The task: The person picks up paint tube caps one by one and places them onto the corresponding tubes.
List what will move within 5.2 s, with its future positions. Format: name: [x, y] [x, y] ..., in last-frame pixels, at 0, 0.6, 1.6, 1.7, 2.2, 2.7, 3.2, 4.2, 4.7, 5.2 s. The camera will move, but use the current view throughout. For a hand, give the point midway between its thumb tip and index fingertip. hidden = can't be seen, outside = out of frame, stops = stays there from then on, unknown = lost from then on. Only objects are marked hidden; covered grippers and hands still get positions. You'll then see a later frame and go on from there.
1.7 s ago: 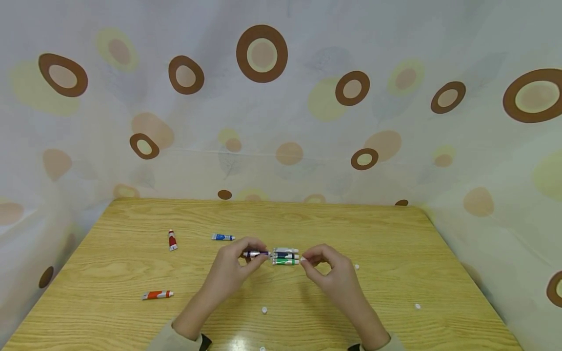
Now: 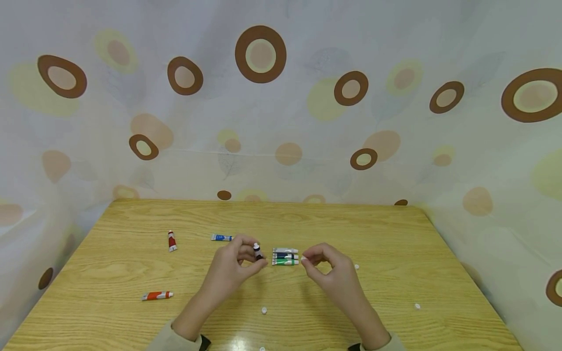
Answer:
dark purple paint tube: [257, 252] [261, 252] [273, 268] [273, 268] [274, 271] stops
white tube cap: [303, 258] [303, 258] [291, 266] [291, 266] [288, 270] [287, 270] stops
left hand: [271, 252] [276, 250] [285, 268] [285, 269] [287, 271] stops
right hand: [308, 257] [307, 257] [296, 264] [296, 264] [293, 268] stops

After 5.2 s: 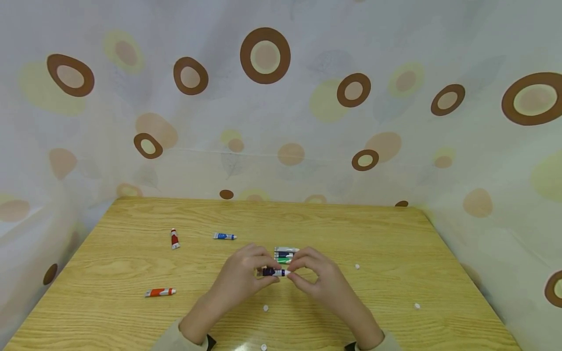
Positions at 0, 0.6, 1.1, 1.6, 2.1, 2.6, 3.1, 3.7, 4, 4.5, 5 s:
dark purple paint tube: [274, 273] [274, 273] [276, 272] [276, 272] [277, 270] [281, 266] [286, 266] stops
white tube cap: [288, 273] [289, 273] [292, 272] [291, 272] [292, 270] [297, 265] [301, 267] [302, 269] [300, 269] stops
left hand: [286, 272] [286, 272] [288, 272] [287, 271] [287, 269] [291, 266] [297, 267] stops
right hand: [294, 271] [295, 271] [296, 270] [296, 271] [297, 269] [308, 262] [327, 257] [349, 261] [357, 259] [358, 263] [359, 265]

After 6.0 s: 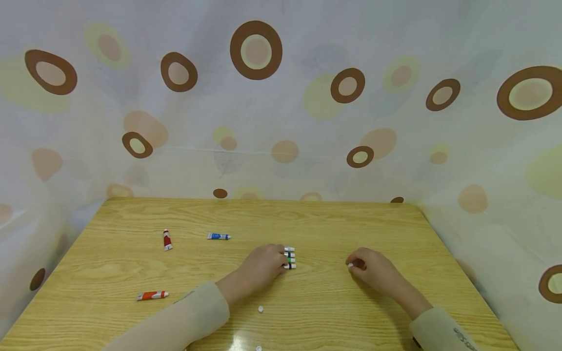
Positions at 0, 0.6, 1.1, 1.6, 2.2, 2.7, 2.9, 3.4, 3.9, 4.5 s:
ochre paint tube: hidden hidden [185, 338] [185, 338] [185, 338] [184, 338] [179, 337] [180, 326] [196, 307] [212, 287]
white tube cap: [350, 265] [350, 260] [347, 260] [338, 261] [336, 261] [336, 261] [335, 261] [334, 261] stops
left hand: [292, 265] [289, 263] [264, 263] [228, 276] [210, 302] [202, 321] [196, 326] [194, 322] [206, 304] [222, 285]
right hand: [351, 264] [351, 258] [347, 257] [338, 260] [336, 258] stops

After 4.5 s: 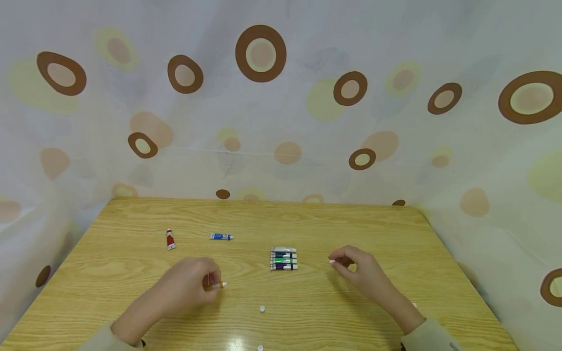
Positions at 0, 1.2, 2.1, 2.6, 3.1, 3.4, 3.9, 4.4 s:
ochre paint tube: [215, 286] [259, 266] [275, 268] stops
white tube cap: [332, 261] [304, 259] [292, 266] stops
left hand: [225, 284] [274, 264] [286, 266] [288, 266] stops
right hand: [334, 260] [307, 256] [297, 263] stops

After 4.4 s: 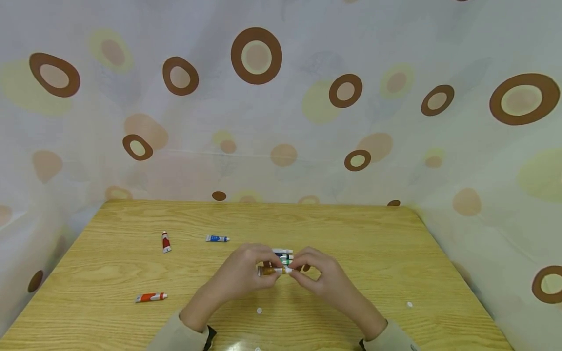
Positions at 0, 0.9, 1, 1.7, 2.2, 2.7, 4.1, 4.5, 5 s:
right hand: [295, 268] [298, 271] [298, 271] [295, 270] [296, 268] [297, 267] [297, 268] [301, 268] [309, 270]

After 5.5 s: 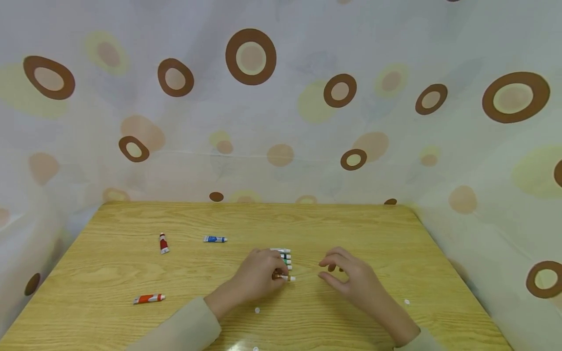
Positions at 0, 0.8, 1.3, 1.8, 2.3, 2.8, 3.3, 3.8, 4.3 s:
white tube cap: [407, 301] hidden hidden hidden [406, 302] [403, 301] [393, 293] [378, 286] [366, 280]
left hand: [293, 274] [294, 275] [293, 274] [291, 272] [291, 272] [291, 272] [283, 267] [256, 262] [214, 264]
right hand: [325, 268] [366, 274] [393, 283] [401, 293] [403, 299] [400, 299] [391, 292] [376, 284] [364, 278]

